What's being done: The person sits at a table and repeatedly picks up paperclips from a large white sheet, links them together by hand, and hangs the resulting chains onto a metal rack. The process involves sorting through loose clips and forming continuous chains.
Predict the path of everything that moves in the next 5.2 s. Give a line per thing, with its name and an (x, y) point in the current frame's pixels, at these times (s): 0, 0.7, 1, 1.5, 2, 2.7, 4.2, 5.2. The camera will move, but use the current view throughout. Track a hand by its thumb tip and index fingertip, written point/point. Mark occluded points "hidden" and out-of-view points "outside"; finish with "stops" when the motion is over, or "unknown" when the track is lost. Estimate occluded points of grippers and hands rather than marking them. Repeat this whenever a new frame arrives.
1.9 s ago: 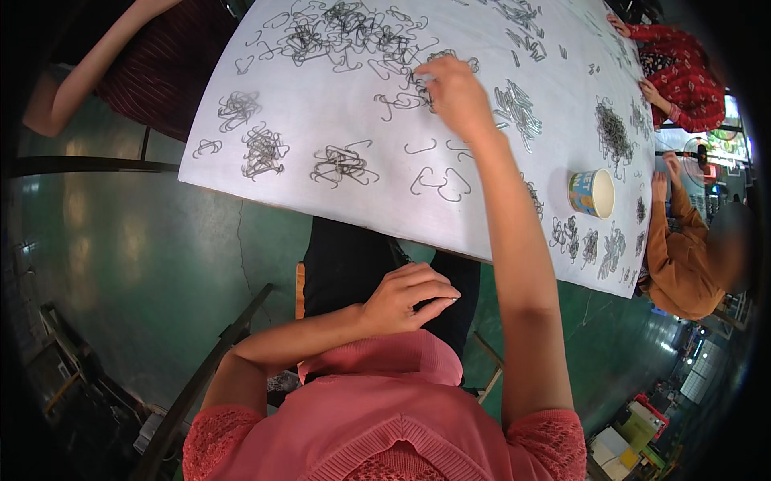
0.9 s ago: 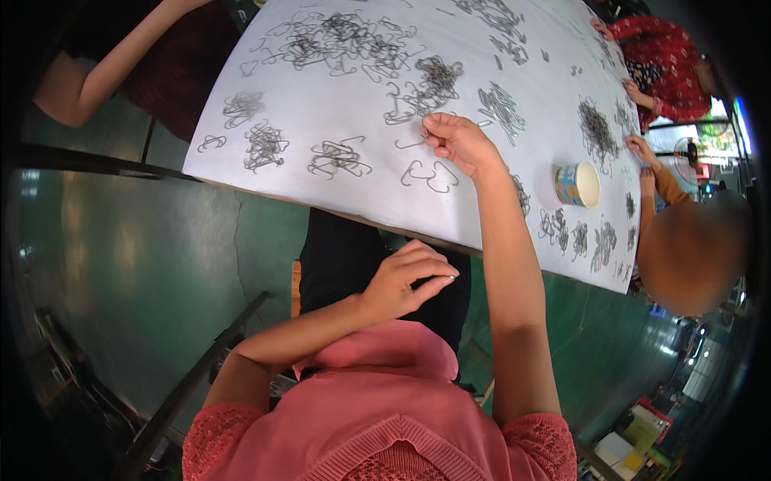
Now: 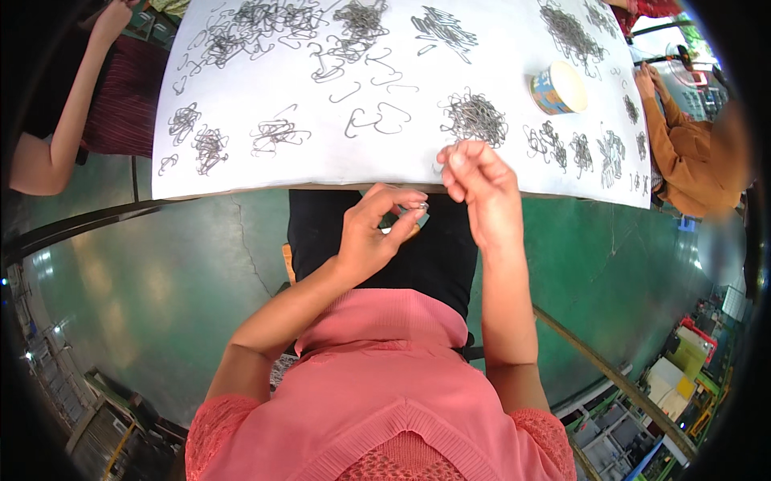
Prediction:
chain of linked metal hooks and clips: (418, 209) (418, 220) (418, 221) (415, 223) (414, 212) (429, 217) (435, 212) (416, 203)
wire hook: hidden hidden hidden (362, 64) (432, 189) (447, 203) (450, 209) hidden
flat silver metal clip: hidden hidden hidden hidden hidden hidden (431, 39) (429, 199)
left hand: (416, 213)/(419, 199) (418, 225)/(419, 215) (418, 226)/(419, 215) (414, 228)/(415, 218) (414, 218)/(414, 205) (426, 215)/(424, 190) (423, 55)/(420, 45) (419, 211)/(426, 199)
right hand: (449, 154)/(443, 155) (370, 65)/(353, 64) (353, 65)/(347, 63) (361, 70)/(368, 67) (436, 180)/(437, 183) (447, 209)/(448, 207) (444, 214)/(453, 213) (442, 151)/(447, 141)

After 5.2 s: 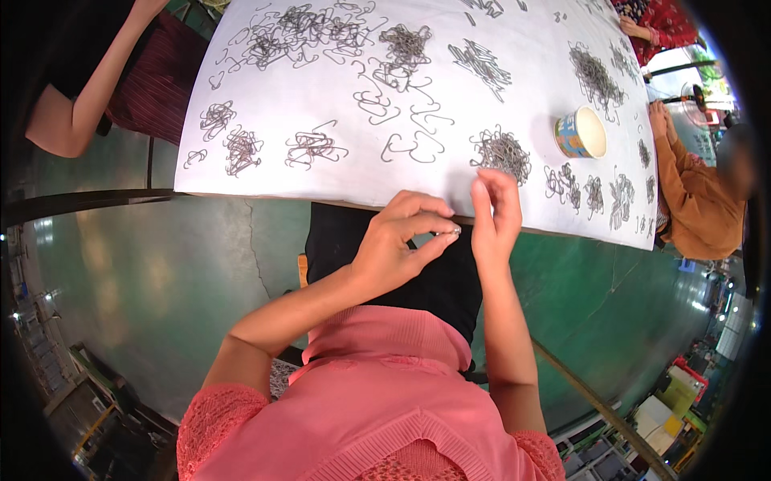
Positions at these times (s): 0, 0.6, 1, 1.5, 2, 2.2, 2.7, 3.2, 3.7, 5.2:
chain of linked metal hooks and clips: (443, 232) (433, 243) (436, 242) (446, 242) (453, 236) (458, 240) (466, 232) (457, 231) (441, 243) (438, 259)
wire hook: hidden (378, 94) (422, 116) (466, 238) (475, 242) (472, 242) (471, 235) (464, 231) hidden hidden
flat silver metal clip: (455, 230) (442, 240) (444, 239) (452, 238) (461, 240) (462, 244) hidden hidden hidden hidden
flat silver metal clip: hidden hidden hidden hidden hidden (496, 97) (494, 93) (471, 206) (457, 245) (449, 260)
left hand: (445, 240)/(453, 230) (436, 250)/(437, 240) (435, 248)/(440, 238) (444, 246)/(449, 236) (452, 155)/(456, 144) (485, 105)/(490, 97) (488, 101)/(488, 96) (469, 213)/(468, 203) (454, 251)/(460, 240) (442, 263)/(445, 253)
right hand: (471, 185)/(476, 176) (386, 102)/(385, 100) (431, 122)/(431, 118) (475, 244)/(486, 231) (476, 253)/(495, 252) (472, 252)/(490, 251) (469, 245)/(484, 244) (463, 239)/(479, 238) (474, 187)/(476, 181) (403, 104)/(413, 102)

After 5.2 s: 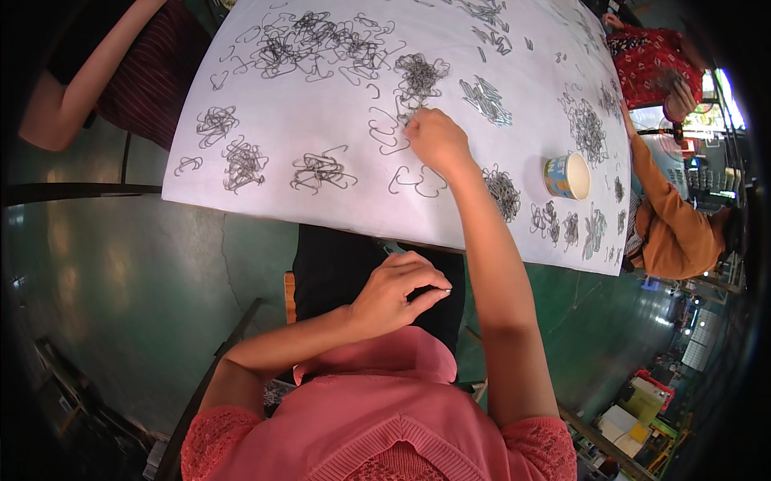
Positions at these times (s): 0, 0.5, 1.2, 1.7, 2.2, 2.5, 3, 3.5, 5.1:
chain of linked metal hooks and clips: (438, 291) (435, 276) (468, 273) (467, 279) (470, 276) (471, 271) (476, 275) (467, 282) (555, 314)
wire hook: (407, 121) (465, 233) (485, 275) (481, 286) (482, 284) (485, 271) hidden hidden hidden
wire hook: hidden hidden hidden hidden hidden hidden hidden (407, 119) (598, 331)
flat silver metal clip: (448, 291) (444, 275) (471, 275) (469, 283) (472, 281) hidden hidden hidden hidden
flat silver metal clip: hidden hidden hidden (471, 92) (501, 160) (501, 246) (490, 277) (482, 283) hidden
left hand: (442, 294)/(446, 286) (439, 279)/(445, 272) (455, 239)/(461, 214) (466, 101)/(466, 89) (491, 163)/(488, 156) (494, 253)/(492, 247) (475, 283)/(485, 272) (466, 287)/(475, 279) (520, 245)/(530, 236)
right hand: (408, 131)/(417, 130) (472, 229)/(466, 224) (480, 283)/(483, 280) (481, 295)/(484, 291) (483, 290)/(486, 284) (486, 280)/(496, 272) (499, 255)/(502, 247) (412, 121)/(414, 121) (605, 337)/(607, 329)

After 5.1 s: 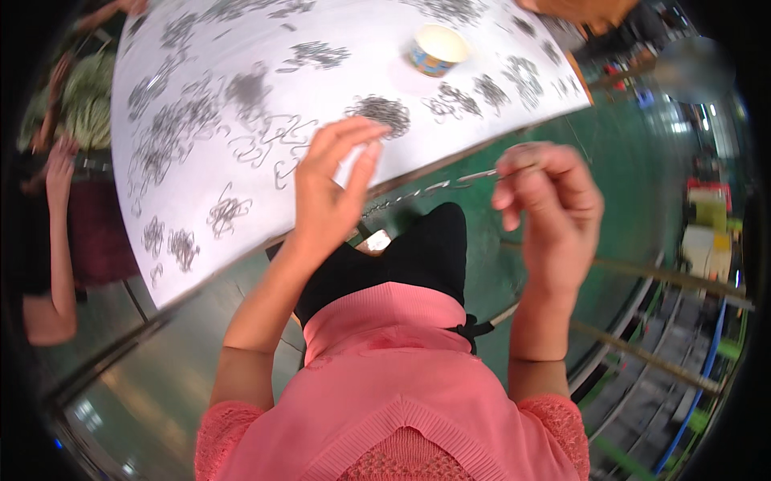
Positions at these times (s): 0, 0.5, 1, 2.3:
chain of linked metal hooks and clips: (428, 190) hidden hidden outside
left hand: (377, 151)/(384, 135) (484, 139)/(491, 134) (470, 132)/(479, 133) (463, 126)/(460, 127)

